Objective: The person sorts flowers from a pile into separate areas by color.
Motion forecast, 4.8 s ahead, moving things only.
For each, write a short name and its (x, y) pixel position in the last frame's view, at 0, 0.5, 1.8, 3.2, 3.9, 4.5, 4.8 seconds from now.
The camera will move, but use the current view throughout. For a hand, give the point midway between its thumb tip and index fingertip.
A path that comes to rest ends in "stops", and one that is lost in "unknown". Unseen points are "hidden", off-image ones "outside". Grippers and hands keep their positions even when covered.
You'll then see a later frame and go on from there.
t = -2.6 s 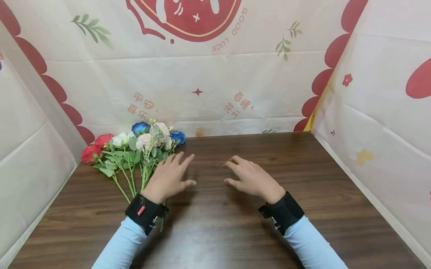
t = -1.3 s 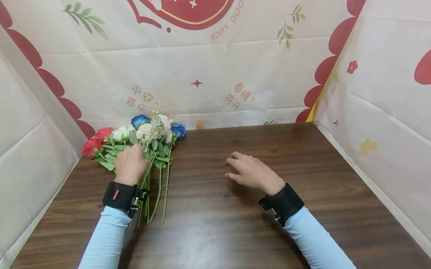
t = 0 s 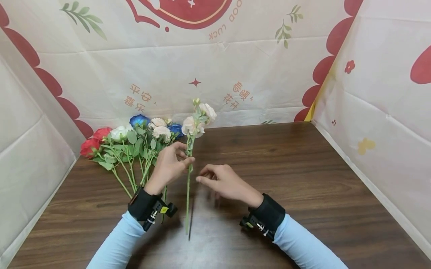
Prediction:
pale pink flower stem: (191, 143) (200, 146) (279, 138) (306, 145) stops
left hand: (198, 153) (207, 157) (201, 149) (205, 152) (205, 156) (202, 158) (177, 152)
right hand: (204, 179) (204, 182) (292, 160) (321, 167) (276, 154) (244, 166) (244, 167)

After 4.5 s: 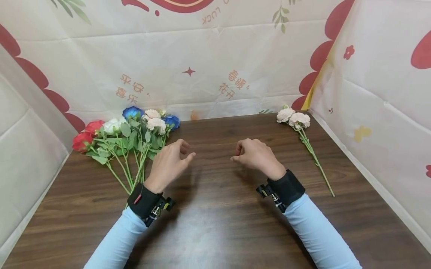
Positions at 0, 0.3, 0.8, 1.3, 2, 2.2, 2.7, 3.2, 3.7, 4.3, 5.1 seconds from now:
pale pink flower stem with leaves: (150, 138) (150, 138) (150, 138) (149, 139) (148, 137) (148, 136) (147, 132) (144, 123) (152, 125) (200, 135) (209, 135)
left hand: (198, 151) (172, 145) (143, 161) (147, 166) (146, 165) (146, 165) (146, 163) (146, 156) (157, 156) (205, 165) (218, 168)
right hand: (241, 158) (241, 159) (241, 159) (240, 158) (240, 159) (240, 159) (240, 160) (241, 160) (239, 160) (216, 159) (214, 158)

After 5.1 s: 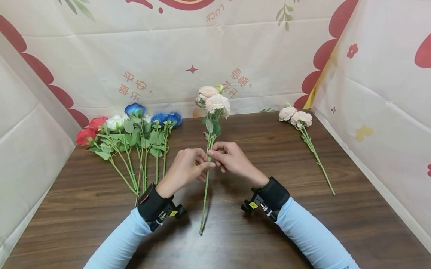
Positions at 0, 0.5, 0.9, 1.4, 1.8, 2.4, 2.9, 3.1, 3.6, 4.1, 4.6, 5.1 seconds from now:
pale pink flower stem with leaves: (211, 133) (226, 130) (261, 133) (287, 140) (294, 141) stops
left hand: (219, 166) (217, 159) (216, 158) (217, 158) (216, 159) (217, 161) (217, 162) (215, 160) (210, 158) (200, 155) (161, 140) (149, 154)
right hand: (216, 156) (233, 150) (272, 149) (300, 154) (305, 157) (310, 157) (312, 156) (308, 151) (262, 153) (238, 165) stops

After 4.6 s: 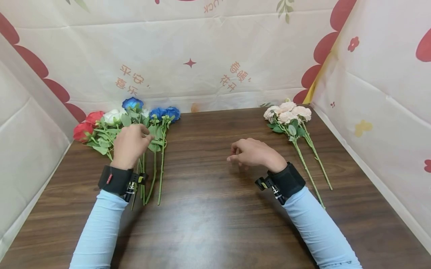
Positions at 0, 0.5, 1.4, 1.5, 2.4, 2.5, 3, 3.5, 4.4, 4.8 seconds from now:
blue rose with thin stem: (134, 124) (133, 129) (139, 120) (140, 117) (187, 117) (192, 119) (212, 127) (213, 129) (245, 129) (261, 130)
left hand: (158, 135) (146, 150) (140, 143) (142, 141) (190, 147) (196, 151) (214, 160) (216, 162) (211, 157) (209, 155)
right hand: (236, 160) (235, 161) (236, 161) (236, 161) (220, 155) (216, 153) (210, 151) (214, 152) (253, 141) (271, 141)

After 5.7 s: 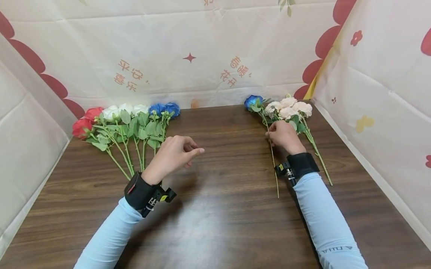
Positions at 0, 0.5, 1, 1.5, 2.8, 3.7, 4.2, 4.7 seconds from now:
blue rose with thick stem: (164, 129) (164, 129) (164, 129) (164, 129) (164, 130) (159, 118) (159, 115) (172, 118)
left hand: (209, 152) (209, 152) (208, 152) (200, 148) (167, 154) (168, 143) (169, 137) (180, 140)
right hand: (274, 135) (274, 134) (269, 129) (239, 142) (227, 150) stops

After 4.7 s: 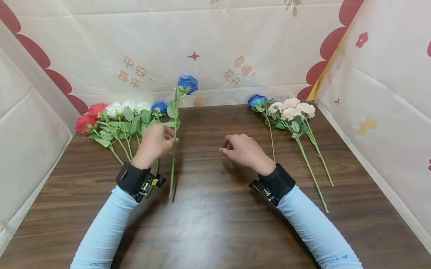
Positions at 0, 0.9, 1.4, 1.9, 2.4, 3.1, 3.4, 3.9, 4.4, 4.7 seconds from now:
blue rose with thick stem: (176, 116) (212, 125) (211, 125) (213, 128) (212, 124) (241, 121) (247, 126) (255, 129) stops
left hand: (183, 138) (215, 152) stops
right hand: (228, 150) (214, 149) (213, 149) (214, 154) (214, 152) (251, 144) (261, 147) (269, 147) stops

